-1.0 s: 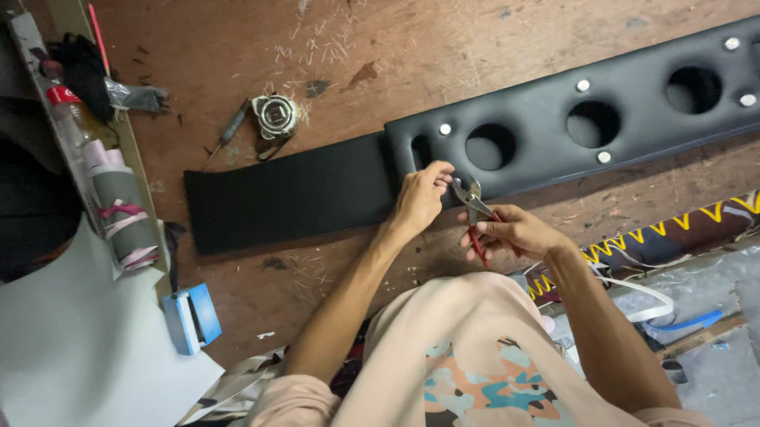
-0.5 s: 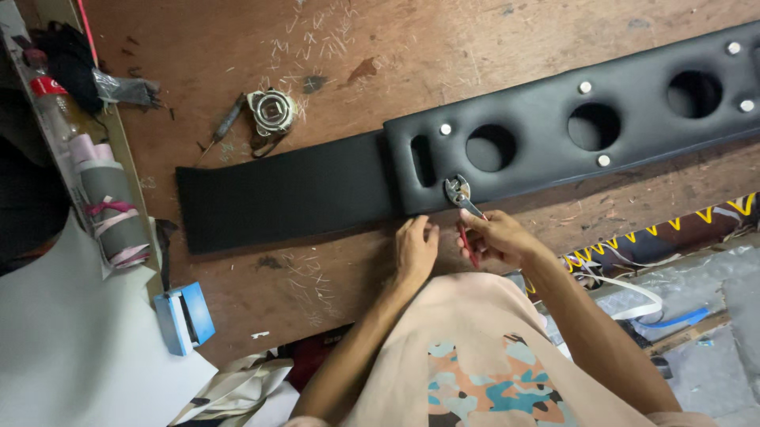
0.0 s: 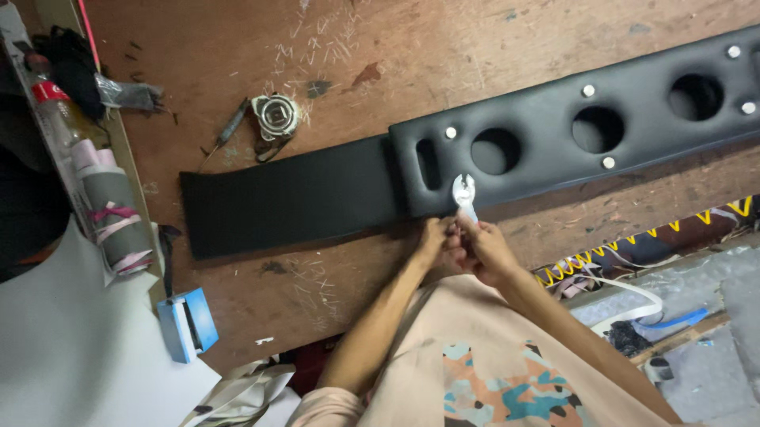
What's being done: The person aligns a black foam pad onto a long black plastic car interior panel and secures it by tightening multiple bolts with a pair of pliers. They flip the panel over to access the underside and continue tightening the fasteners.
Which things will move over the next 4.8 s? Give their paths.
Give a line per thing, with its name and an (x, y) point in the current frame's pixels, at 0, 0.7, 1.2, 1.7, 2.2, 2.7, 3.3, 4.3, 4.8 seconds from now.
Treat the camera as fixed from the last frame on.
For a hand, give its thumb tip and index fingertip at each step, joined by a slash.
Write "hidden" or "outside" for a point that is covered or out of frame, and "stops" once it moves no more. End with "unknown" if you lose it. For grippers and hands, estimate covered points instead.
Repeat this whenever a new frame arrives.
red-handled metal pliers: (467, 209) (523, 186) (496, 155) stops
silver bolt: (462, 184) (457, 180) hidden hidden hidden hidden hidden hidden (445, 174)
left hand: (454, 216)/(455, 227) (457, 191)/(449, 179) (458, 182)/(449, 169) (451, 184)/(446, 176) (453, 187)/(444, 178) (450, 186)/(441, 174) (454, 182)/(439, 175) (450, 182)/(440, 175) (442, 175)/(445, 161)
right hand: (458, 212)/(452, 228) (499, 206)/(503, 207) (480, 179)/(494, 169) (480, 178)/(492, 168) stops

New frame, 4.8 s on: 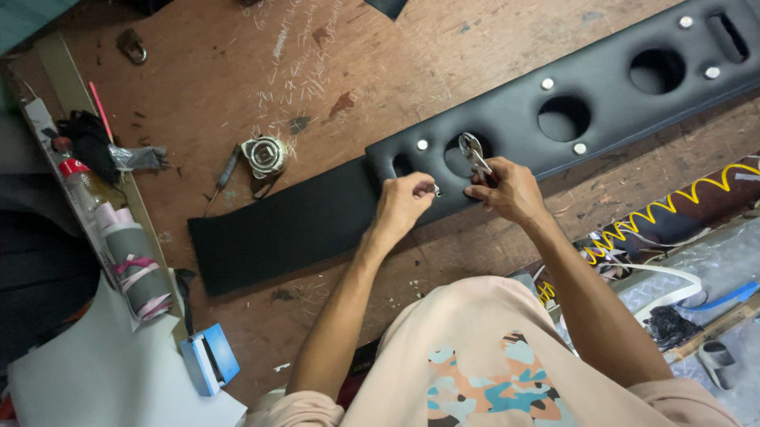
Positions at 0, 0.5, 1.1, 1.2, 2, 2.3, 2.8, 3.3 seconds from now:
left hand: (432, 193)/(433, 179) (443, 195)/(439, 192) (439, 195)/(437, 189) (440, 196)/(435, 190) (450, 196)/(441, 186) (449, 199)/(442, 184) (449, 195)/(444, 183) (450, 192)/(440, 186)

